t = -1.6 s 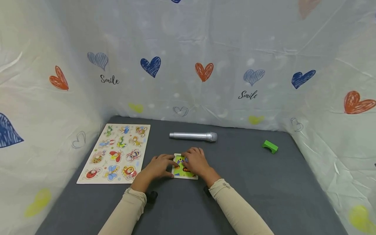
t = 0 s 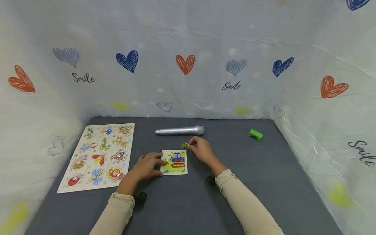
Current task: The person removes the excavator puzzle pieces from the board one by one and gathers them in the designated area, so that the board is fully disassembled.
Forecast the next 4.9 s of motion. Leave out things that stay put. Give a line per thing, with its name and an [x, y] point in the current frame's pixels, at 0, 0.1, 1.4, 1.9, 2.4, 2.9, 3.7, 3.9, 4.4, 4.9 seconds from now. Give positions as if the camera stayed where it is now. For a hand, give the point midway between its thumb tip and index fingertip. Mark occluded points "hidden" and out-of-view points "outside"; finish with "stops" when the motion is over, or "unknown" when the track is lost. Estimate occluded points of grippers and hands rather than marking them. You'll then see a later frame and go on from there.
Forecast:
green corner puzzle piece with excavator arm tip: [185, 146] [194, 147] [197, 152] stops
green edge puzzle piece with blue cab front: [175, 155] [175, 155] [175, 155] [173, 155] [174, 155] [173, 154] [192, 148] [202, 150] [206, 151] [205, 152]
right hand: [187, 146] [194, 146] [172, 155] [170, 156] [171, 153] [171, 152] [192, 145] [202, 146] [206, 147] [202, 147]

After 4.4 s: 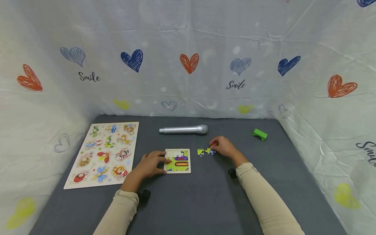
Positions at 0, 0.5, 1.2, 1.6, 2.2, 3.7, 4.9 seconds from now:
green corner puzzle piece with blue cab rear: [185, 153] [185, 153] [185, 154] [185, 153] [185, 153] [219, 152] [218, 151]
right hand: [209, 147] [206, 146] [181, 157] [181, 157] [181, 157] [218, 148] [188, 153]

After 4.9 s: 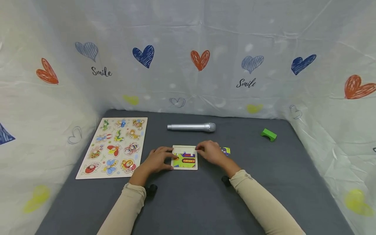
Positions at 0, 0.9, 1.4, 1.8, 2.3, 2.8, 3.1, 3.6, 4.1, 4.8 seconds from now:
green edge puzzle piece with excavator bucket: [178, 157] [178, 157] [178, 157] [177, 157] [178, 157] [178, 157] [180, 154] [207, 155] [208, 158] hidden
right hand: [195, 150] [178, 155] [178, 154] [178, 155] [178, 155] [178, 155] [182, 151] [209, 153] [210, 155] [186, 155]

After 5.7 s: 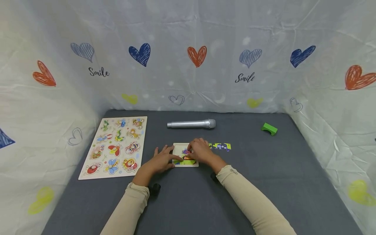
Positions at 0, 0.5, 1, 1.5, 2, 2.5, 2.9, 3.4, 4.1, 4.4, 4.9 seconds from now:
purple and red center puzzle piece: [186, 153] [186, 153] [186, 153] [208, 147] [220, 155] [219, 155] hidden hidden [220, 155] stops
edge puzzle piece with purple excavator body: [193, 154] [193, 154] [193, 154] [193, 154] [193, 154] [193, 154] [193, 154] [191, 154] [192, 155] [191, 153] [221, 145]
right hand: [186, 154] [187, 153] [186, 151] [208, 147] [222, 152] [219, 151] [198, 153] [192, 155] [193, 156] [192, 155] [220, 145]

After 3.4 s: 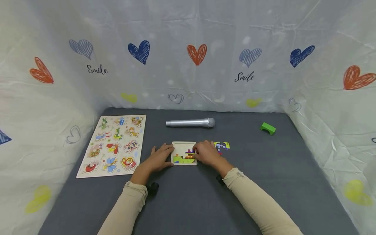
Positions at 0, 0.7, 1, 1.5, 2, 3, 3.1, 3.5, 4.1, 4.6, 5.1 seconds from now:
edge puzzle piece with purple excavator body: [190, 153] [191, 154] [190, 152] [220, 144] [231, 153] stops
green corner puzzle piece with blue patch: [177, 160] [177, 160] [177, 160] [177, 160] [177, 160] [177, 160] [177, 160] [177, 160] [178, 159] [184, 155] [209, 160]
right hand: [191, 154] [192, 155] [191, 154] [219, 144] [232, 149] [206, 151] [196, 153] [178, 157] [177, 155] [184, 151] [209, 156]

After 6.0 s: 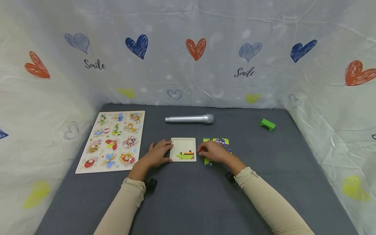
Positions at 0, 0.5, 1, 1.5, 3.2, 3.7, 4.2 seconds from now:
green edge puzzle piece with track front: [183, 156] [183, 156] [182, 156] [182, 156] [218, 162] hidden hidden
right hand: [197, 154] [184, 154] [184, 154] [183, 154] [214, 156] [192, 152] [189, 151]

